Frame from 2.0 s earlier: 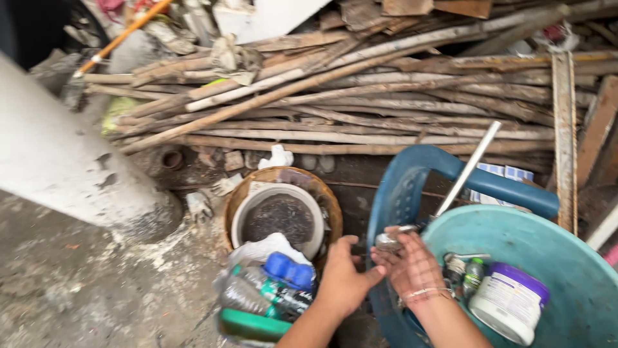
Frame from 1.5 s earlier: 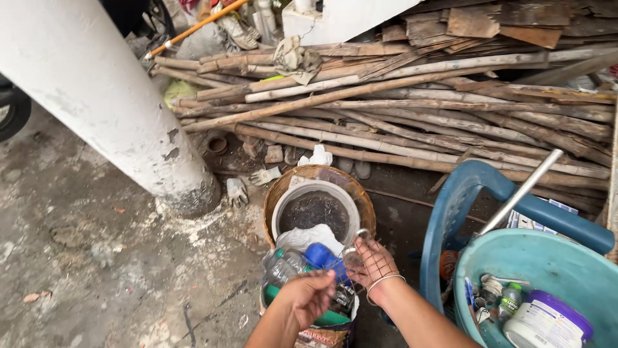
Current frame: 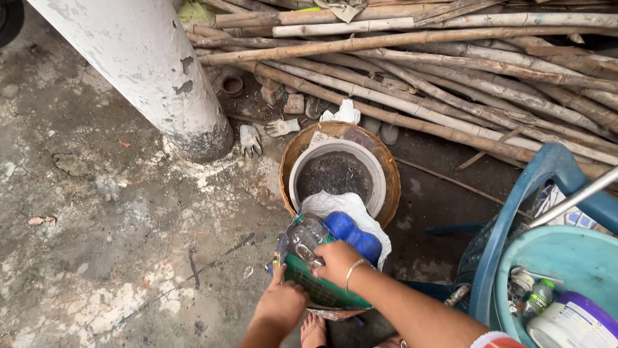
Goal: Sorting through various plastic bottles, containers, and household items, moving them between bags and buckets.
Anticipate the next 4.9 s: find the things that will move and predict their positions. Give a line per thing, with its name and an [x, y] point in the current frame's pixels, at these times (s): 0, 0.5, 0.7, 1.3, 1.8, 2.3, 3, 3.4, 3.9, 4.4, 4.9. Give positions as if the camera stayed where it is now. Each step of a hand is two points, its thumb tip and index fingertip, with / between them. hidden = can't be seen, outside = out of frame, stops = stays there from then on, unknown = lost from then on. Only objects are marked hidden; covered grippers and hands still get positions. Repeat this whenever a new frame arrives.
teal plastic basin: [565, 290] [565, 290] [565, 290] [565, 290] [565, 290] [597, 328] outside outside [427, 141] [219, 191] [133, 212]
white container with purple lid: [574, 326] [574, 326] [574, 326] [574, 326] [574, 326] [574, 326] outside outside [459, 124] [271, 169] [192, 188]
green plastic tray: [323, 285] [302, 272] [313, 274] outside stops
gray-blue tube and brown stick: hidden hidden hidden hidden [462, 313] [450, 306] [468, 294] [585, 220] [465, 202] [392, 221] [360, 266]
small white cylinder: hidden hidden hidden hidden hidden hidden hidden hidden [384, 226] [269, 243] [216, 251]
blue plastic tube: [508, 281] [508, 281] [508, 281] [508, 281] [508, 281] [508, 281] [543, 262] [586, 184] [311, 217] [208, 267] [153, 294]
metal ring fitting: hidden hidden hidden hidden hidden [471, 292] [513, 270] [552, 182] [327, 178] [232, 228] [173, 259]
clear plastic spoon: [533, 276] [533, 276] [533, 276] [533, 276] [533, 276] [533, 276] [575, 239] hidden hidden hidden hidden
small clear bottle with green cap: [539, 298] [539, 298] [539, 298] [539, 298] [539, 298] [539, 298] [595, 266] outside [368, 120] [219, 184] [145, 215]
beige and black pipe fitting: [519, 286] [519, 286] [519, 286] [519, 286] [519, 286] [519, 286] [570, 256] outside [338, 155] [214, 213] [149, 244]
left hand: [298, 302]/[297, 305] [291, 300]/[291, 303] [293, 294]/[296, 296] [519, 247]/[527, 234] [493, 292]/[509, 274] [486, 266]/[460, 241] [532, 281]/[511, 270] [551, 228]/[543, 218] [300, 253]/[290, 238] unknown
right hand: [317, 273]/[318, 254] [321, 295]/[322, 279] [331, 280]/[332, 271] [549, 257]/[529, 251] [478, 323]/[478, 319] [455, 317]/[465, 314] [472, 316]/[475, 311] [588, 251]/[568, 239] [456, 225]/[456, 183] [409, 225]/[396, 228] [368, 264]/[368, 247]

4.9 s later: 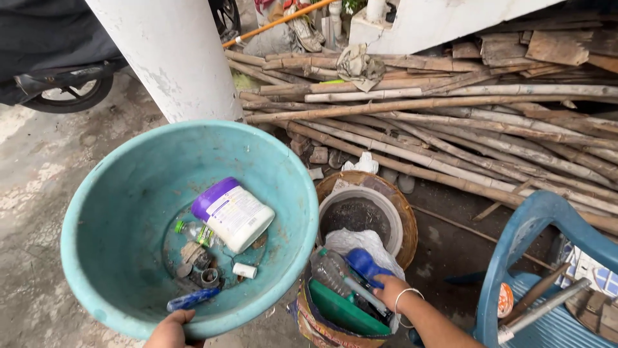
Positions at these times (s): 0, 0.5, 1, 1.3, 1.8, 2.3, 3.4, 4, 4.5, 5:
teal plastic basin: [190, 228] [277, 227] [313, 228] [253, 232] [215, 231] [313, 229] [329, 234] [316, 231] [296, 231] [195, 236]
white container with purple lid: [233, 215] [297, 214] [327, 209] [278, 217] [245, 216] [320, 217] [342, 231] [331, 226] [319, 218] [236, 222]
gray-blue tube and brown stick: [365, 293] [360, 312] stops
small white cylinder: [244, 271] [294, 272] [306, 271] [325, 249] [355, 295] stops
blue plastic tube: [193, 299] [244, 287] [254, 276] [219, 292] [199, 298] [262, 284] [256, 289] [277, 290] [282, 261] [350, 232]
metal ring fitting: [209, 276] [263, 268] [277, 260] [239, 272] [217, 276] [283, 270] hidden hidden hidden hidden
clear plastic spoon: hidden hidden hidden hidden hidden hidden [276, 239] [266, 238] [255, 233] [178, 262]
small clear bottle with green cap: [197, 233] [259, 221] [283, 209] [238, 225] [207, 230] [287, 221] [299, 221] [290, 218] [277, 212] [195, 231]
beige and black pipe fitting: [196, 256] [254, 244] [275, 232] [233, 247] [206, 254] [280, 243] [292, 243] [284, 244] [273, 234] [200, 255]
flat black plastic piece: hidden hidden hidden hidden hidden hidden hidden [263, 272] [257, 269] [195, 289]
left hand: [190, 311]/[193, 313] [253, 311]/[248, 323] [265, 317]/[256, 313] [232, 314]/[220, 313] [211, 310]/[206, 316] [265, 315]/[259, 314] [275, 333]/[275, 327] [270, 324]/[267, 317] [253, 314]/[245, 313] [193, 309]/[185, 313]
right hand: [372, 291]/[373, 277] [344, 235]/[346, 231] [309, 279]/[304, 275] [328, 262]/[312, 233] [369, 261]/[362, 250] [313, 243]/[311, 212] [273, 307]/[262, 277] [290, 305]/[286, 289] [285, 280]/[295, 273] [341, 242]/[347, 246]

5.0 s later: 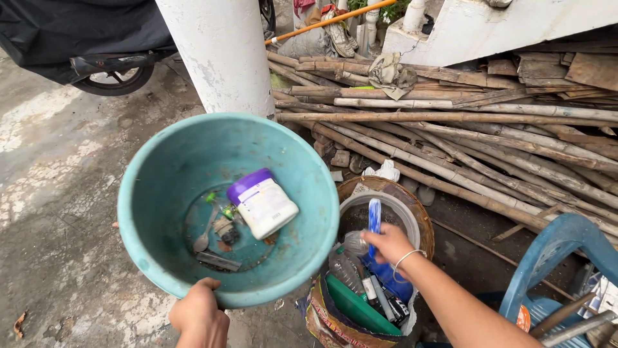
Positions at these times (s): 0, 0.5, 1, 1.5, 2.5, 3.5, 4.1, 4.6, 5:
teal plastic basin: [228, 210] [237, 211] [264, 212] [320, 228] [395, 226] [222, 207] [229, 196] [269, 191] [367, 223]
white container with purple lid: [263, 203] [272, 203] [292, 206] [341, 216] [398, 233] [261, 200] [267, 191] [296, 188] [382, 217]
blue plastic tube: [374, 224] [369, 257] [361, 315] stops
clear plastic spoon: [205, 235] [215, 233] [235, 230] [277, 234] [338, 210] [364, 197] hidden hidden hidden
small clear bottle with green cap: [224, 207] [233, 207] [253, 207] [299, 211] [356, 210] [279, 239] [285, 230] [300, 240] [347, 274]
beige and black pipe fitting: [226, 230] [235, 230] [254, 229] [296, 234] hidden [255, 238] [262, 228] [280, 226] hidden
flat black plastic piece: [218, 262] [227, 262] [245, 260] [278, 266] hidden [227, 263] [236, 253] [247, 243] [300, 239]
left hand: [215, 281]/[207, 284] [217, 283]/[210, 288] [238, 280]/[230, 283] [274, 307]/[267, 307] [307, 316]/[306, 310] [226, 273]/[218, 278] [231, 259]/[223, 265] [253, 264]/[244, 268] [287, 290]/[284, 284]
right hand: [361, 235]/[366, 239] [372, 278]/[383, 275] [384, 278]/[383, 276] [282, 265]/[285, 252] [315, 241]/[314, 241] [355, 193]/[359, 190] [366, 266]/[363, 254] [307, 209]/[309, 197] [314, 230]/[311, 198]

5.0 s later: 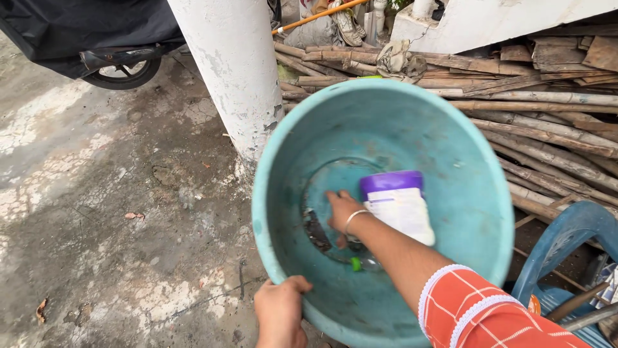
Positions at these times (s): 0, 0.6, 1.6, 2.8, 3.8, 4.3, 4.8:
teal plastic basin: [382, 213] [382, 212] [330, 195] [321, 190] [364, 217] [309, 209] [258, 202]
white container with purple lid: [398, 207] [401, 208] [347, 188] [345, 181] [383, 208] [332, 203] [286, 199]
small clear bottle with green cap: [365, 263] [385, 277] [340, 246] [385, 274] stops
beige and black pipe fitting: hidden hidden [305, 240] [322, 213] [346, 236] [386, 209] [394, 255]
flat black plastic piece: [316, 230] [325, 236] [285, 228] [288, 229] [310, 239] [276, 244] [242, 249]
left hand: [304, 281]/[301, 275] [312, 280]/[309, 278] [289, 268]/[282, 267] [286, 256]/[280, 256] [301, 278]/[295, 280] unknown
right hand: [327, 221]/[324, 190] [362, 268]/[356, 246] [349, 252]/[342, 238] [340, 218]/[337, 208] [347, 241]/[359, 223] [391, 201]/[392, 211] [387, 260]/[394, 249]

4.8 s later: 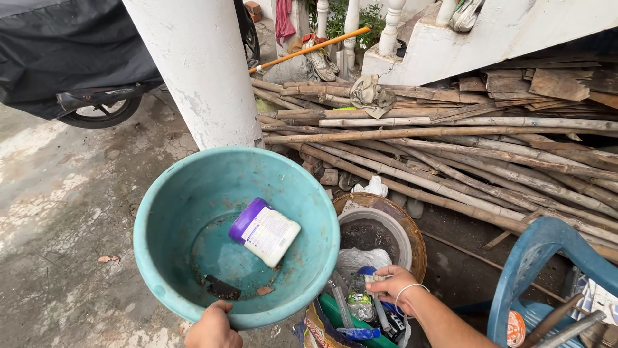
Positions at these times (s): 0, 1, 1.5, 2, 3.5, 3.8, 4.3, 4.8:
teal plastic basin: [237, 237] [254, 237] [256, 237] [287, 235] [366, 229] [381, 228] [339, 222] [341, 152]
white container with purple lid: [265, 232] [282, 234] [282, 233] [306, 225] [309, 252] [323, 265] [296, 243] [314, 187]
flat black plastic piece: [221, 287] [241, 289] [240, 286] [252, 270] hidden hidden hidden hidden
left hand: [228, 320]/[226, 326] [241, 304]/[235, 308] [240, 303]/[236, 307] [254, 307]/[247, 312] [274, 303]/[272, 295] [265, 309]/[267, 300] [263, 286]/[260, 279] [287, 238]/[281, 233]
right hand: [368, 287]/[375, 275] [377, 267]/[382, 272] [382, 274]/[387, 274] [309, 243]/[310, 240] [330, 223]/[336, 224] [351, 217]/[331, 207] [373, 276]/[369, 260] [442, 186]/[453, 191]

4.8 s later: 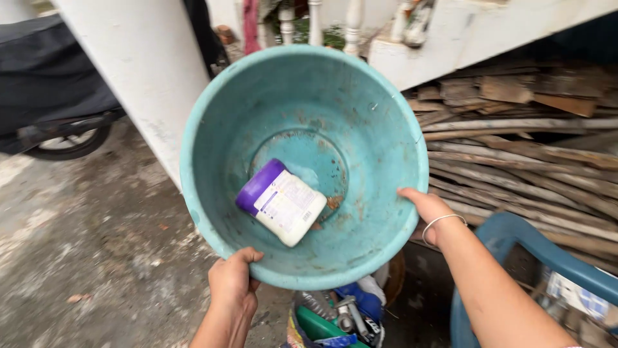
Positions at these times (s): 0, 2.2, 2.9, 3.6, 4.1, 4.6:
teal plastic basin: [304, 166] outside outside outside outside outside
white container with purple lid: [281, 202] outside outside outside outside outside
round orange lid: [492, 317] [492, 317] [480, 310] [514, 300] [500, 295] [479, 258]
left hand: [255, 253]/[250, 249] [464, 312]/[461, 312] [458, 314]/[461, 311] [504, 309]/[498, 303] [488, 282]/[488, 284] [450, 249]/[454, 253]
right hand: [402, 191]/[414, 195] outside outside outside outside/[475, 341] [515, 271]/[499, 262]

